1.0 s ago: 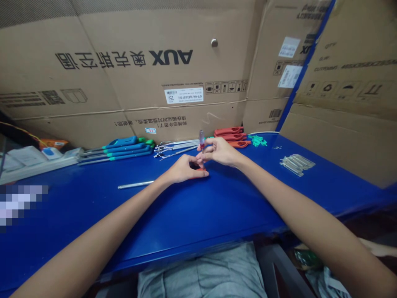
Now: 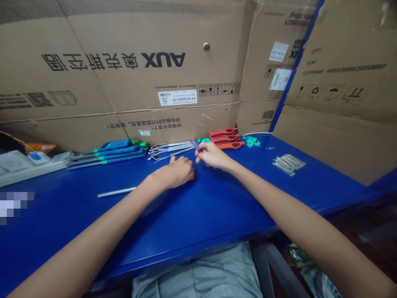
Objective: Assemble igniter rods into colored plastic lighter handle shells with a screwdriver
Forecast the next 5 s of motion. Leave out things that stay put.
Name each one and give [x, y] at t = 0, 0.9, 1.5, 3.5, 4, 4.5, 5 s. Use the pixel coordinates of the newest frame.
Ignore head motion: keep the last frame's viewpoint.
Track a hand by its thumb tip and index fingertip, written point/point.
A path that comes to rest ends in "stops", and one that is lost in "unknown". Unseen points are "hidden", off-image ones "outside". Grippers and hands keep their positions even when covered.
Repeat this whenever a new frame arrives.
purple-handled screwdriver: [198, 148] [193, 152] [269, 141] [233, 163] stops
red handle shell half with sticker: [190, 178] [178, 180] [173, 182] hidden hidden hidden [188, 173]
red handle shell half with slot: [190, 175] [178, 177] [173, 178] hidden hidden hidden [188, 170]
metal igniter rod with wires: [118, 192] [118, 191] [118, 190] hidden hidden hidden [148, 141]
small green collar: hidden hidden hidden hidden [182, 157] [195, 142] hidden
left hand: [193, 172]/[188, 177] [194, 148]/[195, 156] [150, 187]/[153, 179] unknown
right hand: [201, 158]/[196, 155] [189, 158]/[190, 161] [268, 144]/[270, 145] unknown

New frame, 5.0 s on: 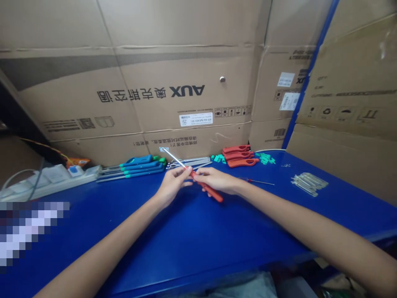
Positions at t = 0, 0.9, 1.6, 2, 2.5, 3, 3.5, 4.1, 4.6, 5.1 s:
red handle shell half with sticker: [208, 190] [201, 202] [199, 203] [200, 202] [191, 191] [205, 207] stops
red handle shell half with slot: [208, 187] [215, 189] [217, 191] [218, 188] [217, 187] [218, 188] [218, 192] [215, 187] [219, 185] [210, 188]
metal igniter rod with wires: [176, 159] [179, 174] [178, 173] [186, 191] [183, 190] [182, 193] [166, 196] [166, 196] [166, 196] [162, 204]
green plastic trigger: hidden [206, 183] [207, 186] [209, 185] [207, 185] [208, 186] [205, 188] [199, 186] [189, 180] hidden
clear gas tank: hidden [221, 193] [222, 194] [226, 191] [224, 192] [224, 196] [219, 200] [219, 205] [219, 205] [214, 202]
left hand: [194, 169]/[195, 174] [191, 182]/[189, 180] [185, 178]/[190, 177] [191, 193]/[188, 192] [190, 177]/[186, 175] [194, 191]/[182, 192] [200, 186]/[195, 186] [196, 183]/[196, 187] [187, 179]/[186, 183] [205, 193]/[205, 191]
right hand: [195, 178]/[197, 183] [200, 175]/[201, 182] [203, 178]/[203, 186] [205, 180]/[207, 187] [204, 181]/[207, 188] [204, 182]/[207, 189] [199, 182]/[202, 189] [201, 178]/[200, 183] [206, 174]/[207, 181] [198, 177]/[197, 183]

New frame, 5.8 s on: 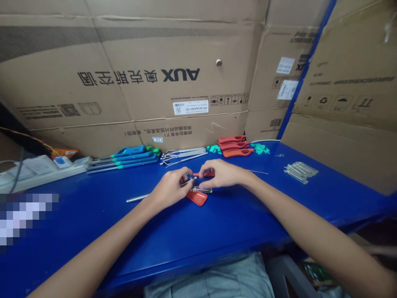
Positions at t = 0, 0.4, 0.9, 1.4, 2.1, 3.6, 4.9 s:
metal igniter rod with wires: [146, 196] [148, 197] [150, 196] [150, 196] [149, 197] [163, 190] [184, 159]
clear gas tank: [204, 190] [203, 183] [200, 178] [199, 179] [200, 177] [287, 176] [287, 176]
left hand: [191, 181]/[194, 179] [192, 185]/[195, 179] [193, 182]/[195, 182] [191, 182]/[193, 184] [194, 181]/[190, 190] [166, 190]/[166, 193] [172, 175]/[164, 181]
right hand: [201, 187]/[200, 180] [204, 186]/[202, 188] [200, 177]/[194, 180] [200, 177]/[193, 180] [200, 178]/[194, 180] [197, 175]/[190, 174] [193, 161]/[193, 156]

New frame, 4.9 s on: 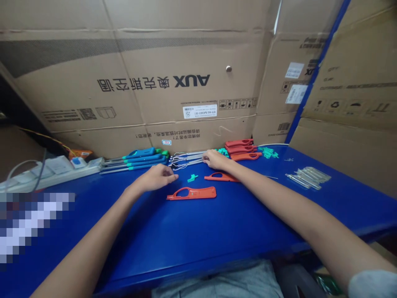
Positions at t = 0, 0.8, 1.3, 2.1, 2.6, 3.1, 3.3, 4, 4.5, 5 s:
red handle shell half with sticker: [194, 194] [201, 191] [202, 191] [207, 189] [206, 186] [205, 186] [205, 187] [204, 181] [205, 174] [206, 170]
red handle shell half with slot: [222, 178] [222, 178] [222, 178] [212, 181] [207, 181] [207, 182] [206, 182] [205, 178] [204, 171] [205, 167]
green plastic trigger: [192, 178] [198, 173] [267, 155] hidden hidden hidden hidden hidden hidden hidden
left hand: [181, 177]/[174, 183] [195, 197]/[188, 192] [191, 195]/[191, 187] [191, 193]/[193, 184] [194, 192]/[195, 187] [194, 191]/[195, 186] [193, 191]/[195, 187] [193, 183]/[196, 180] [200, 173]/[194, 171] [201, 172]/[200, 169]
right hand: [201, 163]/[201, 158] [201, 175]/[198, 174] [263, 154]/[266, 152] [218, 186]/[212, 176] [211, 186]/[205, 184] [211, 185]/[205, 185] [211, 186]/[205, 186] [211, 183]/[204, 181] [208, 177]/[205, 175] [209, 174]/[205, 172]

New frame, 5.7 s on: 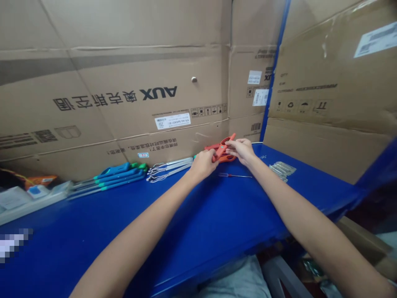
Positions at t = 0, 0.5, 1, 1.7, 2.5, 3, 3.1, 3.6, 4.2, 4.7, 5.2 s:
red handle shell half with sticker: [222, 151] [225, 150] [224, 150] [180, 196] [180, 196] [181, 197] [181, 197] [182, 197] [208, 156] [220, 156] [220, 157]
red handle shell half with slot: [223, 152] [227, 152] [224, 153] [180, 198] [181, 201] [182, 202] [182, 201] [183, 200] [209, 158] [221, 159] [222, 161]
left hand: [219, 160]/[216, 155] [223, 158]/[219, 153] [221, 155]/[218, 152] [165, 210]/[170, 201] [173, 210]/[172, 199] [173, 213]/[172, 201] [172, 214]/[172, 202] [173, 214]/[172, 204] [200, 164]/[199, 157] [211, 158]/[215, 155] [214, 162]/[215, 159]

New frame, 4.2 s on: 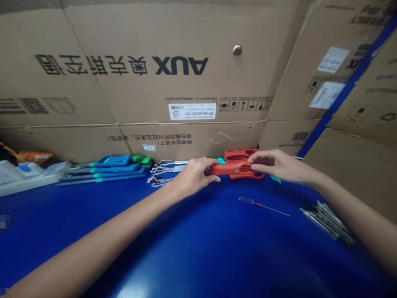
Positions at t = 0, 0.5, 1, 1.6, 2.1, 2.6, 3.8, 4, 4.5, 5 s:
purple-handled screwdriver: [258, 204] [258, 204] [258, 204] [258, 204] hidden hidden [210, 195] [210, 193] [206, 199] [204, 207]
red handle shell half with sticker: [232, 169] [246, 170] stops
red handle shell half with slot: [232, 172] [246, 173] stops
blue long-neck lighter: [112, 161] [112, 161] [112, 161] [112, 161] [116, 163] [105, 157] [176, 229] stops
left hand: [219, 178]/[219, 167] [234, 172]/[240, 167] [235, 176]/[238, 172] [200, 175]/[203, 171] [120, 176]/[124, 154] [125, 154]/[121, 153] [197, 239]/[199, 225] [196, 239]/[199, 225] [196, 238]/[198, 227] [196, 238]/[200, 225]
right hand: [248, 166]/[250, 168] [266, 172]/[262, 173] [265, 172]/[261, 171] [269, 182]/[260, 178] unknown

